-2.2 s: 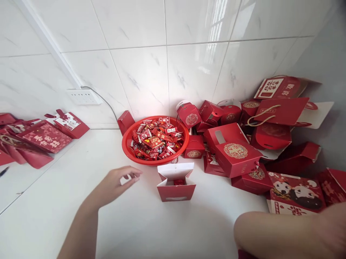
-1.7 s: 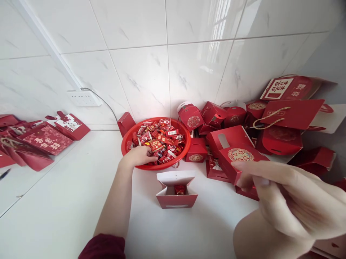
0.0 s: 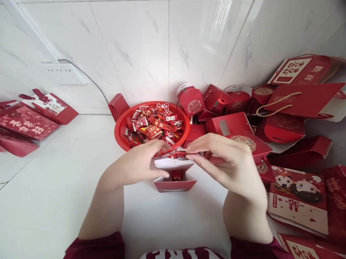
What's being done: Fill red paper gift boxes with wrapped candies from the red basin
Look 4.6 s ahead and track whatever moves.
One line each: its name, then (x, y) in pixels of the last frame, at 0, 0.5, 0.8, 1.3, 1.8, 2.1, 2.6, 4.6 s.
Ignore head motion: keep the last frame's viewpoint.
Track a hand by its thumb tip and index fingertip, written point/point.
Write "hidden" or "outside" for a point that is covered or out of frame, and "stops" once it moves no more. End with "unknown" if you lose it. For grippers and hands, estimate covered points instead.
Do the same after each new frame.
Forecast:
red paper gift box with window: (175, 177) (175, 183) (171, 182) (175, 177) (174, 175) (175, 180) (173, 189) (103, 106)
red wrapped candy: (176, 153) (176, 191) (172, 184) (169, 181) hidden hidden hidden hidden
left hand: (169, 173)/(171, 152) (169, 194)/(178, 164) (168, 192)/(177, 162) (163, 188)/(170, 166) (166, 162)/(159, 168) (167, 169)/(165, 175) (165, 176)/(147, 184) (104, 101)/(97, 98)
right hand: (193, 156)/(188, 157) (190, 186)/(190, 191) (183, 180)/(175, 179) (189, 179)/(179, 151) (184, 155)/(190, 168) (186, 169)/(186, 174) (185, 171)/(194, 182) (211, 145)/(205, 143)

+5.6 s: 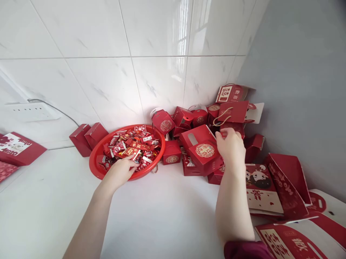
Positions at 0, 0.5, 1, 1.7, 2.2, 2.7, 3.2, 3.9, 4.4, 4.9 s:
red paper gift box with window: (196, 137) (193, 136) (193, 130) (187, 119) (148, 193) (151, 198) (153, 197) (152, 199) (154, 197) (155, 184)
red box with round gold emblem: (205, 156) (201, 157) (188, 158) (188, 158) (188, 158) (191, 154) (184, 157) stops
left hand: (134, 168)/(140, 170) (133, 166)/(139, 168) (133, 166)/(139, 167) (134, 159)/(135, 150) (132, 189)/(134, 183) (139, 185)/(130, 202) (146, 178)/(134, 193) (145, 184)/(153, 183) (140, 186)/(151, 182) (112, 165)/(115, 163)
right hand: (219, 133)/(219, 132) (206, 140)/(209, 139) (204, 131)/(204, 128) (208, 131)/(211, 131) (163, 174)/(155, 185) (183, 163)/(184, 168) (160, 181)/(152, 184) (162, 179)/(157, 183) (169, 183)/(157, 182) (165, 180)/(160, 174)

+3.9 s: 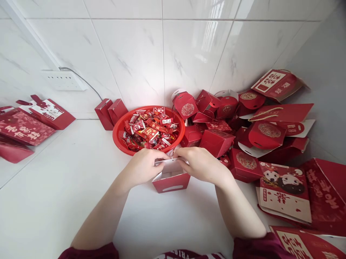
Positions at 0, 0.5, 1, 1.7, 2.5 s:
red paper gift box with window: (171, 176) (173, 175) (174, 163) (171, 164) (170, 164)
orange-red snack packet: hidden hidden hidden (133, 145) (142, 129)
left hand: (166, 162)/(173, 162) (161, 162)/(170, 161) (133, 139)/(135, 137) (135, 148)/(136, 143) (127, 125)/(130, 128)
right hand: (182, 160)/(177, 163) (189, 165)/(176, 162) (186, 161)/(180, 155) (186, 153)/(180, 149) (179, 149)/(180, 126)

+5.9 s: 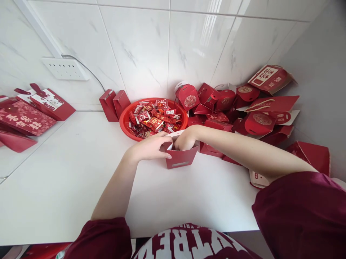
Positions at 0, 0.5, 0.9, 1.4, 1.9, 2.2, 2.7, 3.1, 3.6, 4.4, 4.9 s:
red paper gift box with window: (181, 153) (182, 153) (180, 152) (180, 150) (179, 147) stops
red and white candy packet: hidden hidden hidden hidden hidden hidden hidden hidden (131, 111) (145, 114) hidden
left hand: (173, 157)/(169, 151) (174, 157)/(171, 152) (173, 157)/(170, 151) (172, 155)/(173, 148) (121, 125)/(129, 124) (126, 128)/(132, 130) (134, 130)/(135, 129) (132, 129)/(133, 128) (136, 111)/(134, 104) (147, 115)/(145, 119) (159, 129)/(157, 128)

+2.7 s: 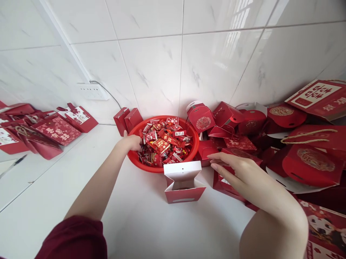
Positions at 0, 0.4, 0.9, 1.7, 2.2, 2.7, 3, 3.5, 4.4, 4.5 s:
red and white candy packet: hidden hidden (137, 134) (150, 139) hidden hidden hidden hidden hidden hidden
shiny red wrapped candy: hidden hidden hidden hidden (163, 153) (172, 156) (183, 183) (183, 183) hidden hidden
left hand: (140, 150)/(142, 149) (138, 150)/(139, 149) (140, 135)/(142, 126) (152, 140)/(150, 143) (165, 154)/(163, 152) (166, 159)/(157, 162) (173, 161)/(176, 161) (166, 158)/(161, 158) (177, 186)/(181, 159) (176, 182)/(181, 163)
right hand: (215, 162)/(210, 166) (219, 165)/(211, 164) (217, 164)/(210, 164) (208, 160)/(204, 165) (207, 161)/(205, 167) (209, 160)/(205, 163) (208, 161)/(205, 164) (206, 162)/(203, 164) (198, 182)/(191, 159) (199, 181)/(192, 164)

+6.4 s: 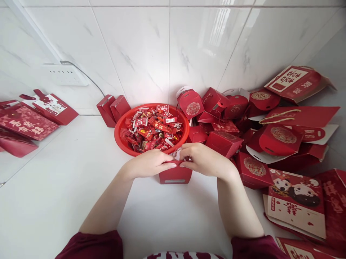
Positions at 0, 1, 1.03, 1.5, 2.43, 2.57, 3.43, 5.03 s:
red paper gift box with window: (175, 171) (115, 144) (114, 143) (97, 135) (100, 126) (100, 126) (97, 123) (97, 123)
right hand: (182, 162)/(180, 166) (181, 155)/(177, 157) (183, 154)/(179, 157) (185, 153)/(181, 156) (191, 145)/(185, 150) (191, 145)/(185, 151) (270, 139)/(260, 137) unknown

